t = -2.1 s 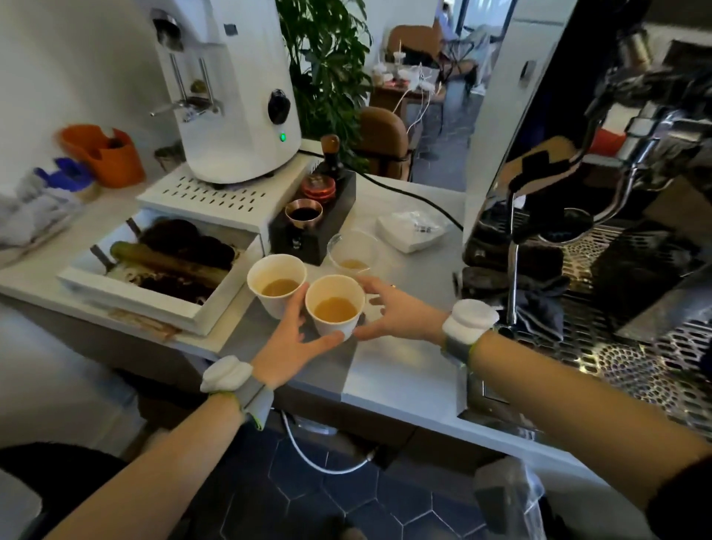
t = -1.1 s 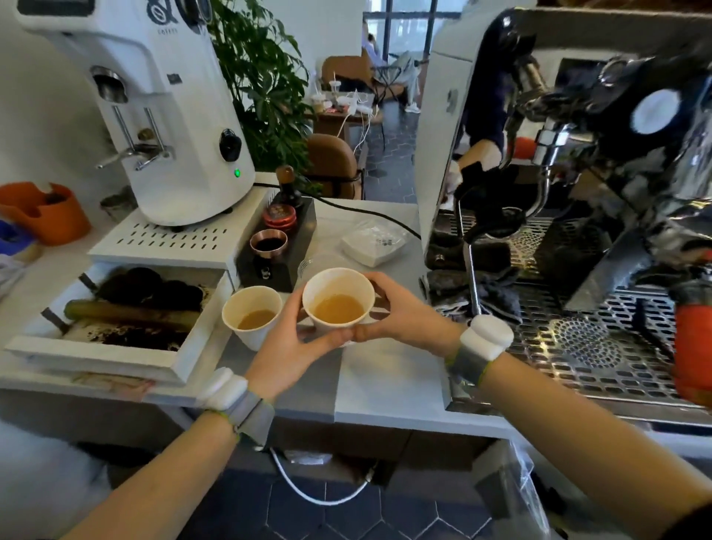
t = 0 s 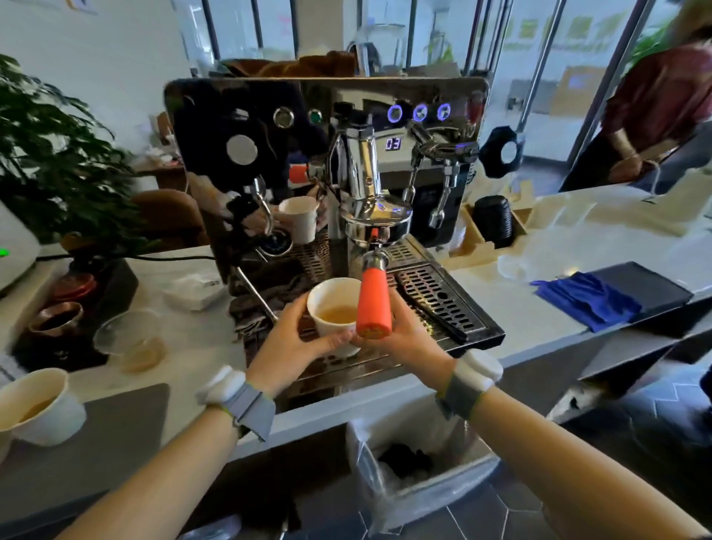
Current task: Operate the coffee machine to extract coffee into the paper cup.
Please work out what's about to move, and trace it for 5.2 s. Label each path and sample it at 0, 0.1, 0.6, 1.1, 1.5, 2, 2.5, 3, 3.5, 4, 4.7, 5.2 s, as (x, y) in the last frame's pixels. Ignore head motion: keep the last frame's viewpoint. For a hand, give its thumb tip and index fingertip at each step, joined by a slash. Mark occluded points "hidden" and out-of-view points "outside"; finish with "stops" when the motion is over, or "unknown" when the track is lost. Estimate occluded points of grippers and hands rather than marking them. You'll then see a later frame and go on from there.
white paper cup with coffee: (337, 314) (347, 308) (380, 301) (385, 305) stops
left hand: (355, 336)/(326, 288) (369, 332)/(340, 286) (377, 322)/(333, 279) (371, 330)/(341, 284) (342, 237)/(329, 191) (375, 137)/(364, 87) (319, 48)/(318, 18) (309, 70)/(297, 63) (308, 70)/(295, 65) (308, 71)/(295, 72) stops
right hand: (348, 341)/(360, 291) (364, 335)/(372, 288) (377, 324)/(384, 279) (390, 324)/(398, 272) (429, 215)/(428, 189) (422, 121)/(430, 86) (430, 43)/(445, 28) (438, 106)/(449, 72) (438, 101)/(453, 73) (442, 109)/(455, 79) stops

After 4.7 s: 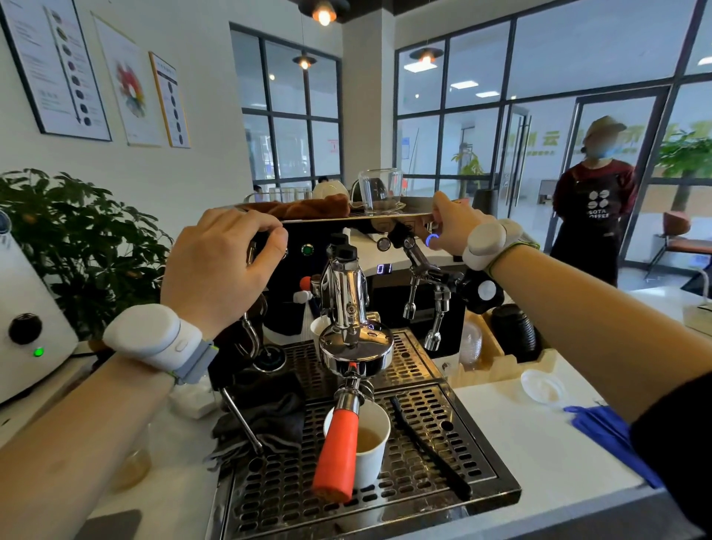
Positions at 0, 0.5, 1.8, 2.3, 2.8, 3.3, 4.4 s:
left hand: (279, 232)/(275, 229) (279, 231)/(275, 230) (296, 231)/(284, 214) (343, 266)/(317, 205) (325, 361)/(303, 309) (331, 441)/(310, 380) (348, 457)/(338, 411)
right hand: (430, 239)/(435, 213) (430, 239)/(438, 214) (400, 225)/(416, 205) (376, 242)/(394, 190) (383, 359)/(402, 289) (377, 464)/(390, 369) (353, 468)/(362, 407)

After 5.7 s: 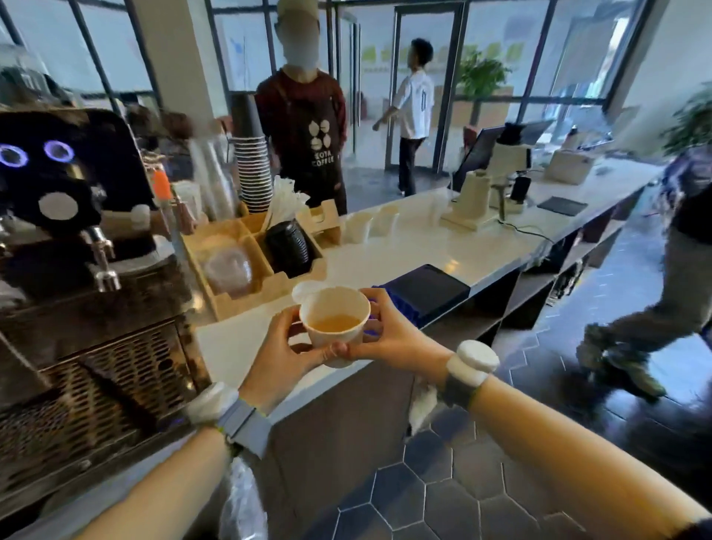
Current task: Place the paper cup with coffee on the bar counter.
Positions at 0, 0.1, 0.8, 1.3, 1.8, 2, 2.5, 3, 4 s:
white paper cup with coffee: (335, 321) (362, 307) (401, 229) (396, 219) (391, 228) (388, 231) (386, 232) (399, 221) hidden
left hand: (341, 343)/(315, 301) (366, 328)/(340, 289) (404, 248)/(388, 224) (402, 232)/(385, 216) (399, 241)/(377, 229) (397, 241)/(376, 229) (396, 242)/(372, 231) (385, 213)/(341, 209) (249, 396)/(104, 421)
right hand: (337, 350)/(352, 294) (364, 337)/(375, 286) (403, 254)/(410, 222) (397, 237)/(397, 214) (393, 242)/(387, 224) (390, 245)/(383, 229) (389, 247)/(381, 230) (388, 213)/(374, 186) (254, 384)/(182, 328)

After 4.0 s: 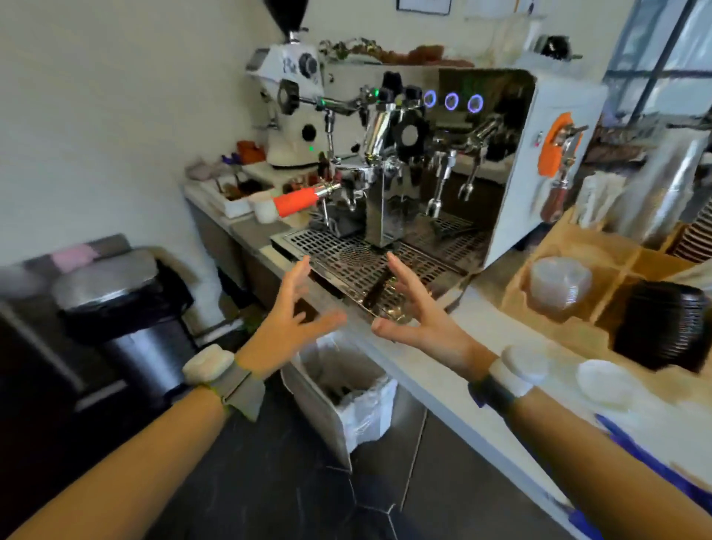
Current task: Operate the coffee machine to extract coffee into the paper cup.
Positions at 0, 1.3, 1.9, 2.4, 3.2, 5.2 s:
white paper cup with coffee: (265, 206) (265, 206) (265, 206) (264, 205) (246, 179) (346, 239)
left hand: (342, 315)/(312, 252) (207, 201)/(205, 185) (230, 200)/(236, 183) (253, 206)/(259, 191) (232, 179)/(241, 163) (340, 252)/(361, 224)
right hand: (366, 321)/(385, 250) (216, 198)/(240, 172) (241, 200)/(269, 183) (256, 207)/(273, 194) (240, 184)/(262, 173) (319, 236)/(359, 228)

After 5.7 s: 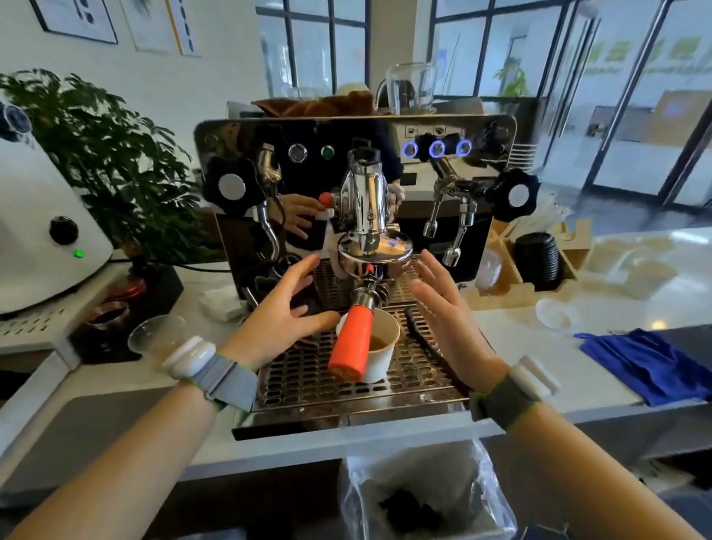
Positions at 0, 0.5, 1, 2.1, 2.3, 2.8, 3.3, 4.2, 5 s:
left hand: (340, 315)/(322, 250) (372, 213)/(363, 146) (295, 100)/(291, 65) (275, 99)/(280, 107) (276, 100)/(281, 110) (273, 96)/(279, 111) (275, 92)/(280, 114) (277, 91)/(279, 118) (289, 106)/(288, 90)
right hand: (407, 284)/(417, 248) (411, 172)/(442, 114) (449, 73)/(467, 64) (463, 147)/(484, 106) (463, 146)/(485, 105) (460, 146)/(484, 110) (460, 146)/(483, 109) (462, 144)/(485, 118) (413, 129)/(424, 82)

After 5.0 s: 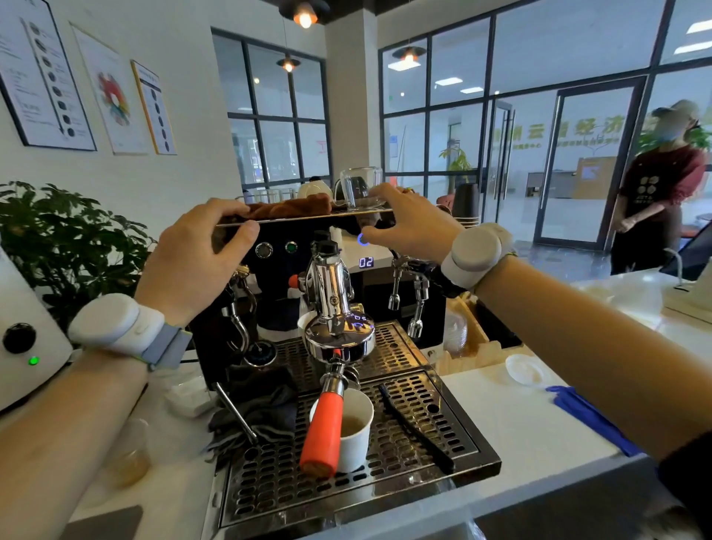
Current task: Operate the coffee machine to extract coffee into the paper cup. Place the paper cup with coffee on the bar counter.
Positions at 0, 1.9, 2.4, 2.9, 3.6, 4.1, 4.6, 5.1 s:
white paper cup with coffee: (353, 430) (355, 423) (352, 422) (375, 450) (633, 415) outside (696, 315) (681, 300)
right hand: (362, 228)/(367, 190) (343, 455)/(350, 400) (341, 450)/(351, 397) (377, 477)/(387, 419) (628, 440)/(618, 387) (708, 388)/(705, 350) (693, 333)/(691, 307) (681, 315)/(673, 294)

